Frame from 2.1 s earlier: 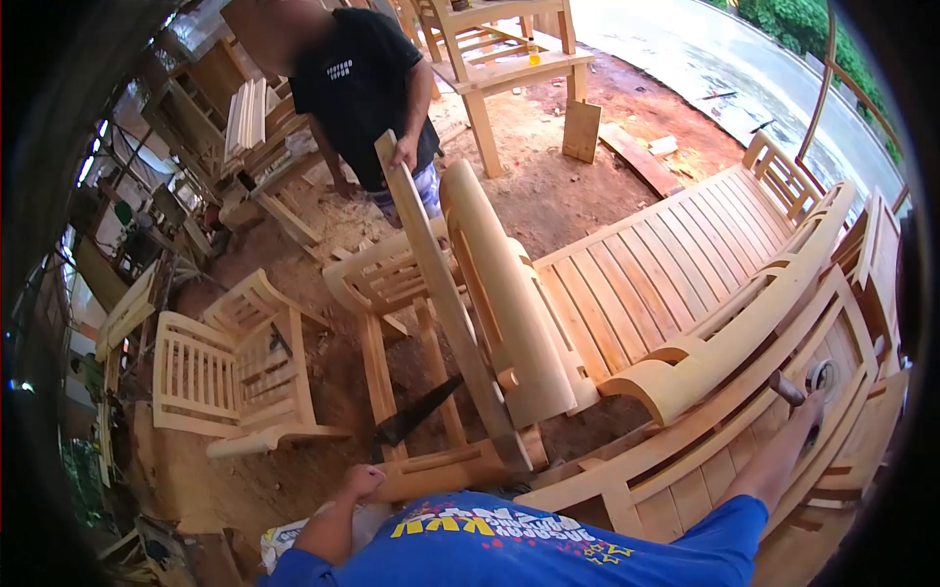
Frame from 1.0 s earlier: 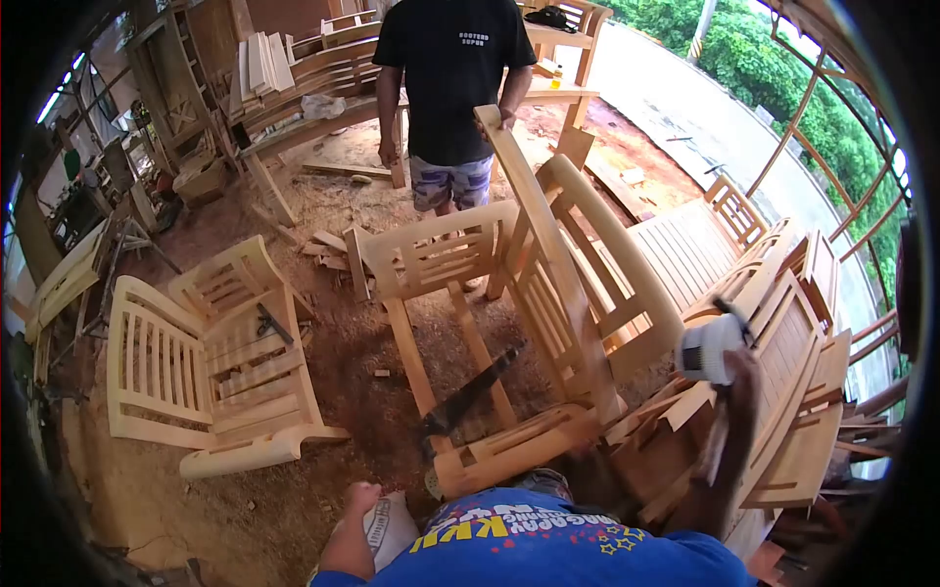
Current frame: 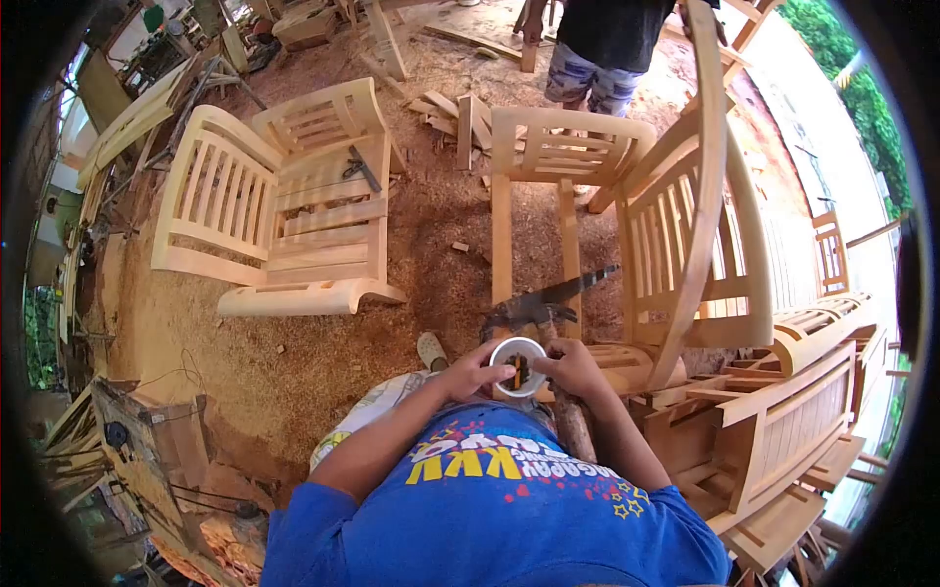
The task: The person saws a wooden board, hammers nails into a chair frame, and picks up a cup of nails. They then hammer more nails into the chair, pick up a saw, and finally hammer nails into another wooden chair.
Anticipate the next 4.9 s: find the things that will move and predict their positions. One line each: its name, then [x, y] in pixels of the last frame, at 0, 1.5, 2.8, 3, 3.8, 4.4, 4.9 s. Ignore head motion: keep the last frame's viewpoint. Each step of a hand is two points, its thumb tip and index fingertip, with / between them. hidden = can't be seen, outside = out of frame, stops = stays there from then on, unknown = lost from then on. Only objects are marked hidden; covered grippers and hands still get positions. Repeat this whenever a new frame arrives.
white plastic cup of nails: [517, 367] [372, 225] [373, 111] [375, 110] [365, 126] [363, 125] [372, 134]
claw hammer: [560, 374] [505, 240] [446, 166] [450, 176] [447, 173] [435, 163] [439, 144]
short yellow pencil: [519, 373] [371, 235] hidden hidden hidden hidden hidden
left hand: [513, 371]/[518, 346] [367, 228]/[365, 223] [370, 110]/[372, 112] [372, 109]/[375, 112] [362, 125]/[365, 129] [359, 126]/[362, 131] [366, 136]/[374, 133]
right hand: [534, 363]/[543, 367] [490, 215]/[491, 215] [420, 159]/[431, 167] [426, 173]/[434, 179] [426, 169]/[435, 177] [415, 161]/[426, 166] [418, 144]/[426, 149]

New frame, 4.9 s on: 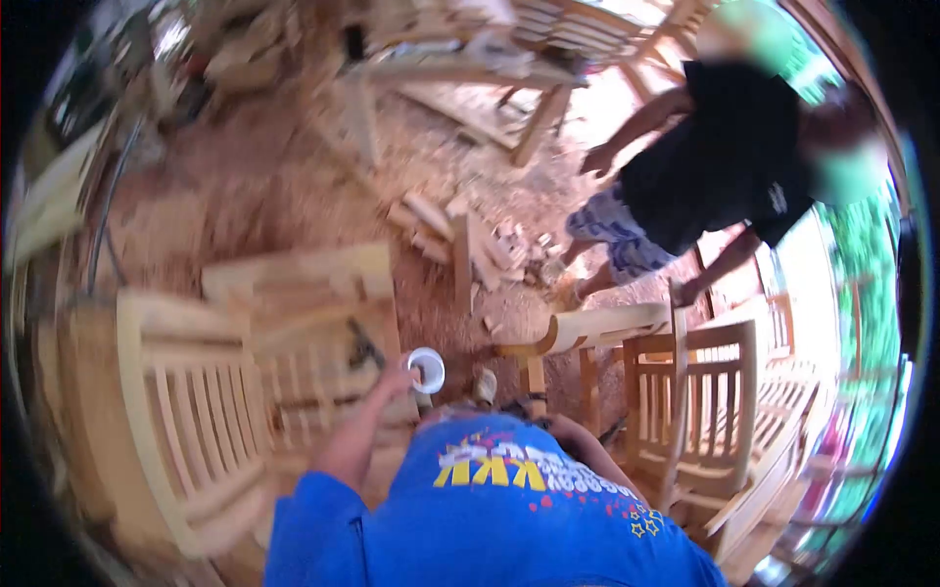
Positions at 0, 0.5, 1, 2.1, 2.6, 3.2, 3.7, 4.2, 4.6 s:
white plastic cup of nails: [425, 370] [396, 432] [390, 471] [340, 471] hidden hidden hidden hidden hidden
claw hammer: [535, 414] [524, 385] [500, 388] [439, 425] [502, 410] [568, 392] [526, 350] [512, 286] [525, 260]
short yellow pencil: hidden [399, 437] [393, 467] hidden hidden hidden hidden hidden hidden
left hand: [417, 373]/[418, 357] [383, 438]/[380, 440] [389, 479]/[388, 480] [341, 474]/[333, 478] [377, 424]/[379, 422] [426, 389]/[426, 399] [401, 374]/[397, 381] [396, 252]/[395, 257] [418, 232]/[416, 239]
right hand: [530, 438]/[528, 429] [541, 408]/[534, 403] [540, 411]/[530, 403] [469, 462]/[456, 448] [513, 431]/[503, 424] [568, 417]/[555, 410] [541, 375]/[530, 367] [527, 316]/[517, 307] [537, 288]/[529, 282]

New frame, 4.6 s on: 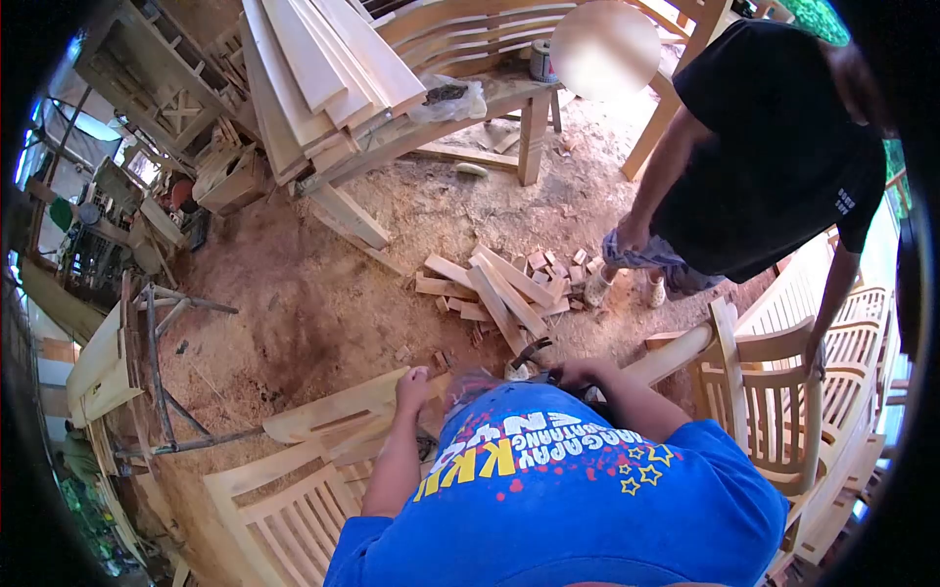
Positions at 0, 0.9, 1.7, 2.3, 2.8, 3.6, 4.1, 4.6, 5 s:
claw hammer: [540, 362] [506, 281] [664, 419] [659, 415] [639, 414] hidden hidden hidden hidden
left hand: [425, 367]/[427, 368] [439, 296]/[439, 299] [481, 321]/[480, 320] [467, 351]/[460, 345] [500, 361]/[494, 358] [470, 161]/[463, 152] [415, 313]/[419, 317] [416, 521]/[419, 523] [448, 522]/[446, 528]
right hand: [556, 396]/[550, 381] [504, 317]/[508, 296] [642, 419]/[656, 428] [639, 422]/[651, 425] [614, 424]/[622, 428] [582, 450]/[584, 450] [627, 284]/[625, 282] [616, 340]/[613, 334] [611, 354]/[612, 342]

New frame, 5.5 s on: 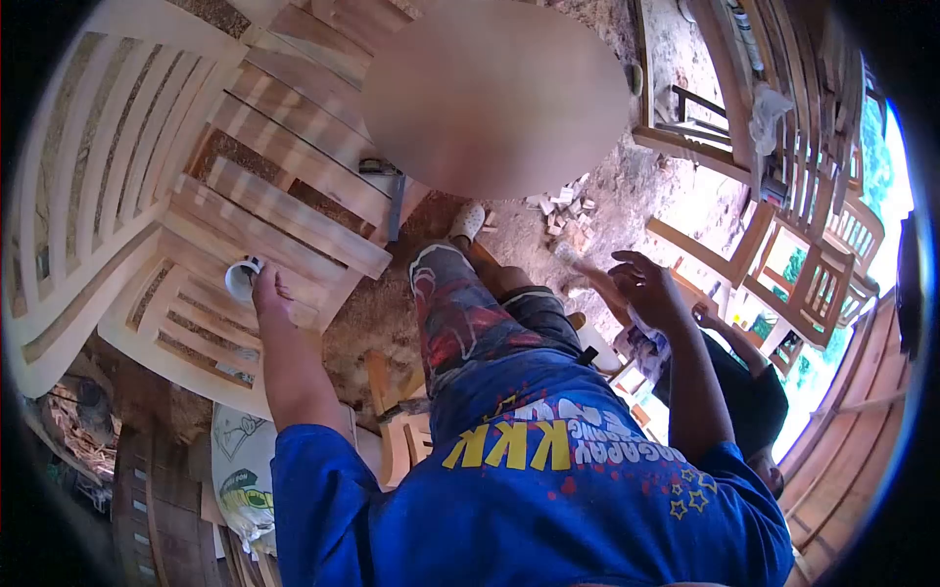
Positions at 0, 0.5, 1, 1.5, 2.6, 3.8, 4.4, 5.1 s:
white plastic cup of nails: [244, 279] [313, 229] [626, 274] [742, 300] [782, 180] [782, 146] [772, 140] [754, 132]
short yellow pencil: hidden hidden [596, 263] hidden hidden [788, 205] [797, 206] [797, 206]
left hand: [266, 260]/[266, 266] [317, 249]/[310, 247] [604, 286]/[597, 277] [732, 302]/[744, 270] [782, 180]/[771, 156] [789, 144]/[776, 133] [776, 136]/[765, 123] [760, 133]/[743, 118]
right hand: [620, 278]/[619, 261] [610, 305]/[605, 287] [649, 304]/[647, 281] [697, 284]/[699, 270] [767, 178]/[760, 172] [790, 211]/[788, 208] [808, 209]/[808, 207] [759, 104]/[761, 104]

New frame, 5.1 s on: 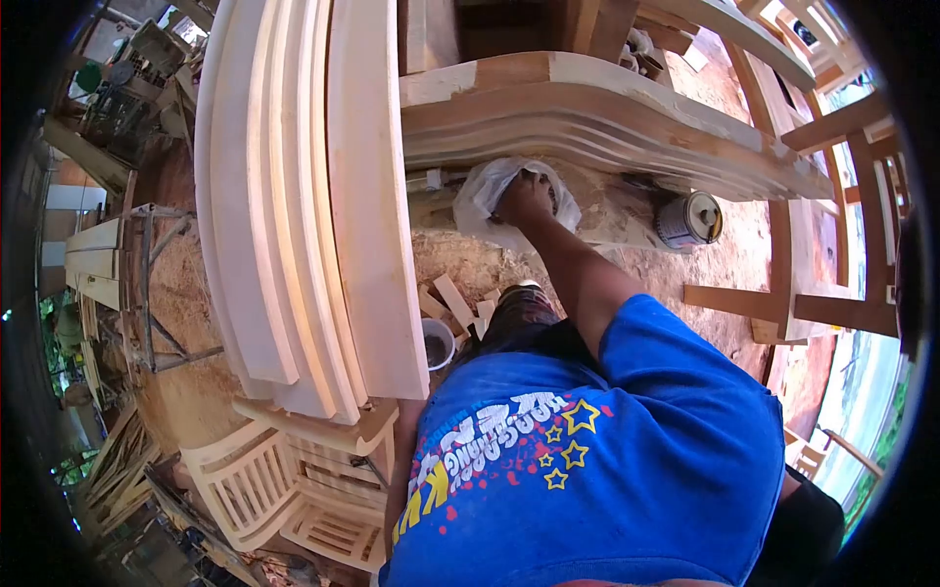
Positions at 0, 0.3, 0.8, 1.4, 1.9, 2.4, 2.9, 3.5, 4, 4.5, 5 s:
white plastic cup of nails: [433, 343] [427, 344] hidden hidden [470, 304] [492, 279] [496, 280] [477, 277] [465, 280] [461, 286] [468, 303]
handful of nails: hidden hidden hidden [549, 189] [520, 192] [557, 201] [499, 269] [479, 277] [469, 282] [463, 285] [465, 298]
thin dark metal bit: hidden hidden hidden hidden hidden hidden hidden [508, 263] [726, 221] hidden hidden
right hand: [497, 201]/[517, 176] [502, 200]/[512, 187] [515, 194]/[515, 187] [545, 192]/[548, 182] [521, 205]/[517, 195] [550, 211]/[546, 200] [502, 277]/[492, 255] [526, 264]/[518, 246] [731, 232]/[736, 224] [714, 217]/[717, 211] [491, 306]/[487, 292]

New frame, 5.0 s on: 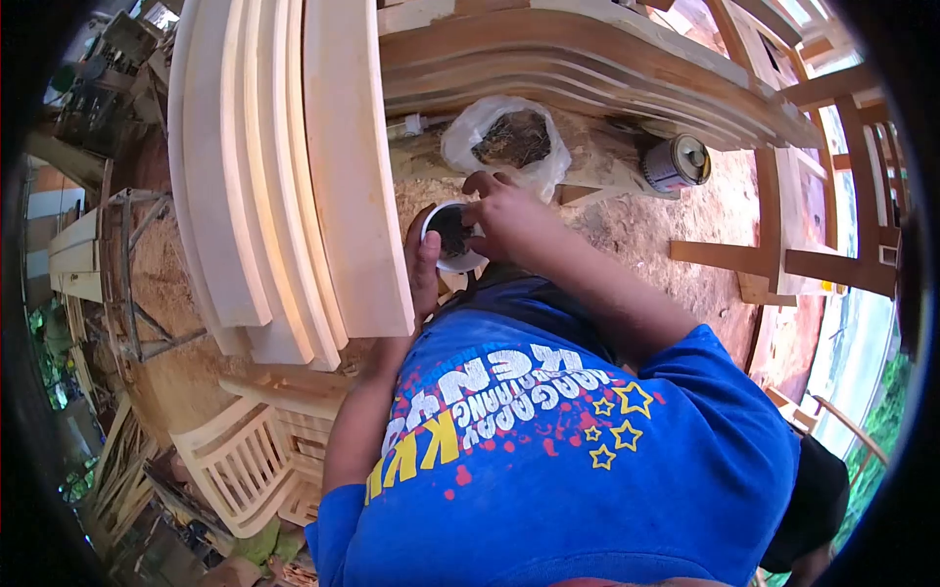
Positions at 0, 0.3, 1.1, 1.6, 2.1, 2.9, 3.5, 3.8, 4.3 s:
white plastic cup of nails: [452, 236] [447, 239] [458, 219] [455, 226] [455, 226] [461, 224] [466, 229] [454, 232] [436, 254]
handful of nails: [449, 230] [448, 235] [464, 217] [453, 216] [451, 213] [463, 223] [465, 219] [453, 224] hidden
left hand: [429, 233]/[432, 209] [426, 235]/[436, 213] [434, 212]/[450, 200] [423, 219]/[434, 194] [429, 219]/[446, 200] [436, 213]/[451, 207] [431, 216]/[452, 197] [422, 220]/[437, 203] [400, 284]/[404, 275]
right hand: [477, 237]/[472, 223] [476, 243]/[478, 237] [697, 170]/[701, 173] [668, 161]/[671, 161] [464, 224]/[463, 209] [689, 142]/[693, 150] [627, 143]/[633, 140] [559, 152]/[554, 146] [480, 142]/[496, 132]

